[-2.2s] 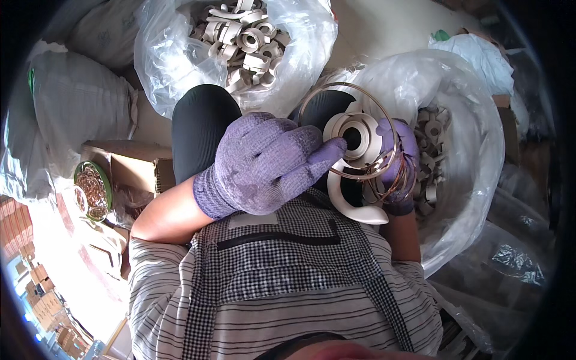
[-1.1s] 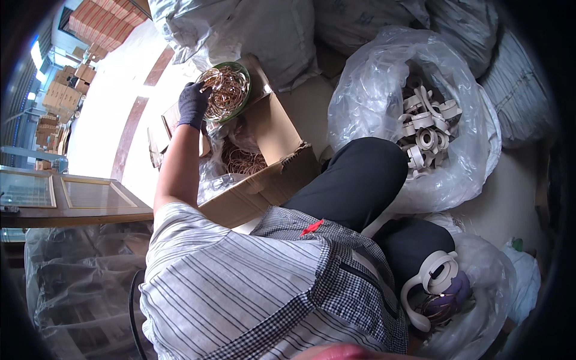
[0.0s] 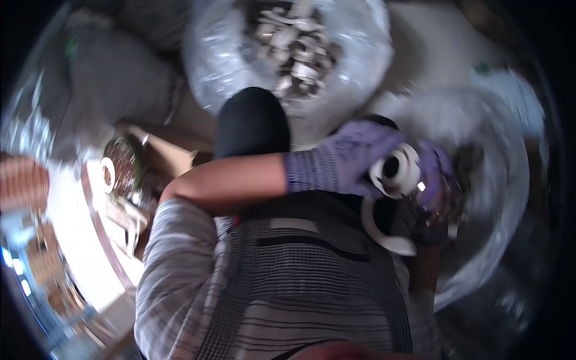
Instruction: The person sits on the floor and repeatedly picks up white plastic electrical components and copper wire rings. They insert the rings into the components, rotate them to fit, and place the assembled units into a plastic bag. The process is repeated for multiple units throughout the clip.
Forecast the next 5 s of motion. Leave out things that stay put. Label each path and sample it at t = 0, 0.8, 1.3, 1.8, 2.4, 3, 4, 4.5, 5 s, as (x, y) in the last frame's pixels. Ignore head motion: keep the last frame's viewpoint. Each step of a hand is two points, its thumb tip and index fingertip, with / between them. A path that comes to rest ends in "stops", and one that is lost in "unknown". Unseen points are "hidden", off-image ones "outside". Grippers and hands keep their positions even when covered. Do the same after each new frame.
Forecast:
white plastic component with curved handle: (394, 171) (406, 171) (407, 179) (406, 176) (407, 177) (404, 176) (405, 177) stops
bunch of copper rings: (434, 202) (418, 205) (449, 240) (442, 243) (432, 252) (431, 253) (430, 255) (428, 249) (432, 249)
thin copper ring: hidden hidden (420, 189) (416, 185) (420, 185) (423, 185) (428, 187) (422, 182) (423, 176)
left hand: (377, 196)/(403, 135) (404, 201)/(410, 185) (398, 173)/(401, 173) (394, 162)/(405, 163) (391, 161)/(399, 166) (392, 144)/(408, 151) (390, 145)/(410, 159) (395, 172)/(402, 175) (394, 171)/(403, 171)
right hand: (418, 168)/(425, 143) (420, 166)/(430, 144) (467, 195)/(462, 171) (439, 205)/(443, 183) (430, 212)/(437, 200) (437, 206)/(440, 195) (442, 214)/(449, 201) (436, 206)/(440, 192) (442, 203)/(442, 190)

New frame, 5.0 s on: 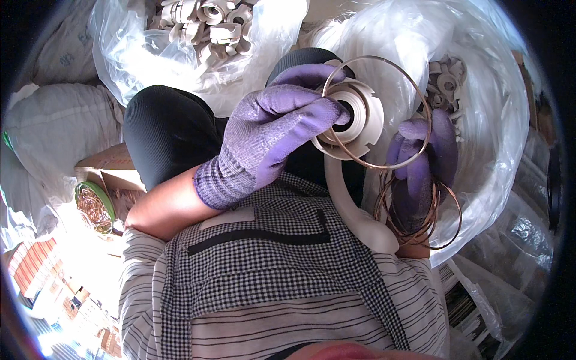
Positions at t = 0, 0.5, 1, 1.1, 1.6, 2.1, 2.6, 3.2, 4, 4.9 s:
white plastic component with curved handle: (347, 121) (348, 121) (345, 121) (344, 121) (327, 123) (342, 113) (340, 115) (340, 116) (335, 120) (327, 117)
bunch of copper rings: (417, 211) (414, 207) (407, 173) (391, 172) (384, 163) (402, 146) (387, 163) (369, 179) (368, 154) (355, 170)
thin copper ring: (376, 112) (378, 113) (350, 128) (344, 123) (327, 121) (343, 110) (343, 115) (342, 113) (336, 118) (327, 117)
left hand: (318, 124)/(338, 117) (325, 123)/(340, 120) (333, 130)/(334, 89) (330, 118)/(328, 80) (305, 99)/(313, 70) (315, 89)/(326, 69) (318, 93)/(329, 75) (313, 101)/(329, 77) (302, 164)/(328, 78) (311, 152)/(323, 77)
right hand: (420, 142)/(415, 122) (411, 139)/(411, 118) (383, 129)/(378, 109) (391, 132)/(380, 110) (361, 111)/(362, 90) (373, 88)/(373, 74) (363, 123)/(374, 82) (348, 145)/(372, 86) (347, 157)/(352, 79) (336, 148)/(348, 75)

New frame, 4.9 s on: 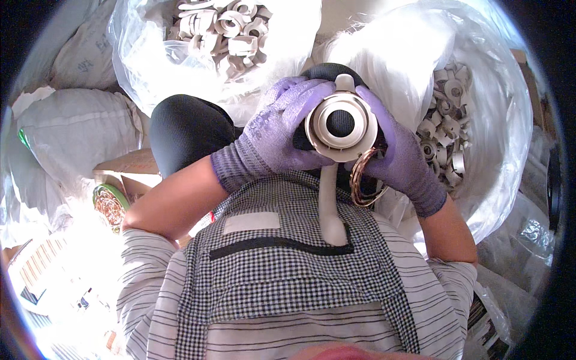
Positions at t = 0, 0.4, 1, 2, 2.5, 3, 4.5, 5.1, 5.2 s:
white plastic component with curved handle: (341, 128) (343, 128) (377, 133) (283, 156) (230, 144) (173, 9) hidden hidden hidden
bunch of copper rings: (367, 176) (364, 176) (441, 188) (438, 146) (415, 121) (442, 144) (400, 140) (381, 132) (379, 133)
thin copper ring: (341, 128) (343, 128) (373, 153) (281, 171) (235, 164) hidden hidden hidden hidden
left hand: (327, 161)/(337, 91) (340, 157)/(350, 84) (349, 206)/(387, 74) (248, 101)/(284, 91) (210, 134)/(245, 106) (161, 19)/(153, 12) (338, 121)/(343, 112) (340, 113)/(340, 109) (338, 115)/(341, 111)
right hand: (350, 156)/(359, 89) (345, 148)/(361, 87) (401, 152)/(394, 98) (433, 131)/(439, 123) (414, 129)/(422, 127) (423, 145)/(429, 138) (387, 96)/(380, 66) (373, 109)/(376, 82) (369, 111)/(368, 83)

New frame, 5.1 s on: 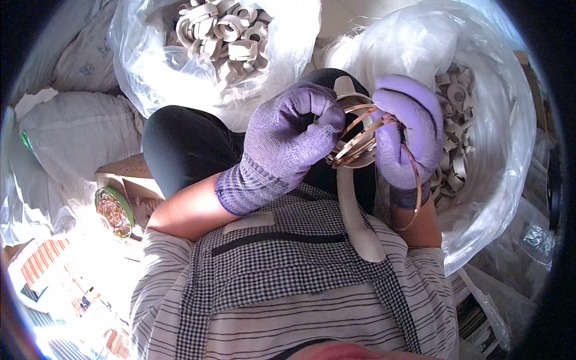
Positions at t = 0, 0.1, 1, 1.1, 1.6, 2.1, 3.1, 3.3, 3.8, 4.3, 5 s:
bunch of copper rings: (378, 139) (376, 140) (466, 185) (443, 187) (393, 187) (382, 175) (373, 177) (371, 172) (396, 173) (395, 166) (380, 170)
thin copper ring: hidden hidden (363, 127) (364, 129) (363, 163) (361, 138) (354, 135) (352, 134) (351, 139) (347, 140) (347, 140)
left hand: (335, 121)/(336, 117) (333, 123)/(336, 118) (309, 107)/(326, 115) (306, 107)/(324, 115) (354, 149)/(355, 131) (348, 147)/(353, 106) (325, 116)/(337, 95) (323, 120)/(332, 101) (326, 123)/(330, 103) (330, 184)/(327, 103) (339, 168)/(344, 94)
right hand: (370, 116)/(373, 88) (366, 118)/(364, 89) (488, 141)/(470, 160) (441, 134)/(428, 145) (363, 147)/(366, 119) (387, 132)/(388, 105) (372, 147)/(380, 97) (377, 145)/(375, 96) (369, 168)/(372, 106) (373, 163)/(363, 105) (360, 155)/(352, 93)

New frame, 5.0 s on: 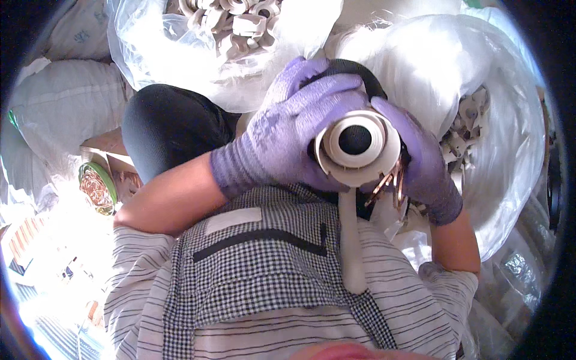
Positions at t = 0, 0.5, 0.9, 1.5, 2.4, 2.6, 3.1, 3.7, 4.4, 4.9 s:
white plastic component with curved handle: (356, 148) (353, 123) (341, 195) (373, 214) (413, 180) (319, 67) outside hidden hidden hidden
white plastic component with curved handle: hidden hidden hidden hidden hidden hidden hidden hidden (384, 154) (347, 137)
bunch of copper rings: (387, 187) (380, 175) (377, 243) (381, 239) (399, 216) (393, 214) (453, 202) (404, 139) (416, 200) (411, 174)
thin copper ring: (356, 148) (353, 123) (355, 185) (379, 232) (415, 165) hidden hidden hidden hidden hidden
left hand: (341, 175)/(364, 97) (346, 156)/(361, 87) (335, 221)/(360, 114) (320, 235)/(357, 242) (362, 216)/(360, 179) (270, 62)/(291, 38) outside (193, 10)/(211, 5) (368, 184)/(413, 117) (328, 173)/(352, 91)
right hand: (367, 165)/(372, 96) (354, 154)/(380, 78) (356, 206)/(401, 181) (375, 194)/(420, 180) (362, 141)/(361, 112) (372, 160)/(364, 130) (448, 185)/(455, 181) (394, 137)/(400, 131) (402, 175)/(392, 155) (425, 153)/(397, 136)

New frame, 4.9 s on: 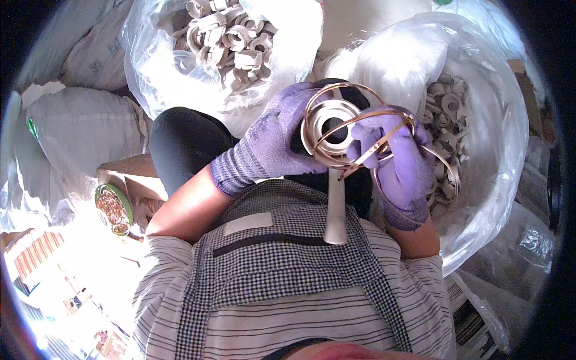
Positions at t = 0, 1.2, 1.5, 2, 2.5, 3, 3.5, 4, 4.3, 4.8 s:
bunch of copper rings: (383, 144) (426, 176) (419, 182) (411, 187) (431, 204) (414, 196) (409, 204) (412, 209) (414, 210) (420, 204)
thin copper ring: hidden (347, 127) (350, 129) (353, 124) (349, 121) (352, 122) (364, 120) (375, 125) (368, 129) (366, 128)
left hand: (323, 167)/(331, 96) (302, 110)/(313, 103) (304, 114)/(315, 106) (304, 106)/(318, 99) (295, 105)/(314, 97) (293, 103)/(318, 101) (263, 104)/(317, 95) (302, 109)/(326, 99) (302, 114)/(320, 102) (301, 112)/(318, 99)
right hand: (389, 124)/(365, 118) (420, 128)/(416, 123) (401, 134)/(407, 103) (405, 135)/(407, 113) (469, 160)/(446, 150) (410, 139)/(389, 126) (389, 156)/(392, 140) (397, 159)/(400, 140) (395, 157)/(396, 142) (399, 155)/(396, 148)

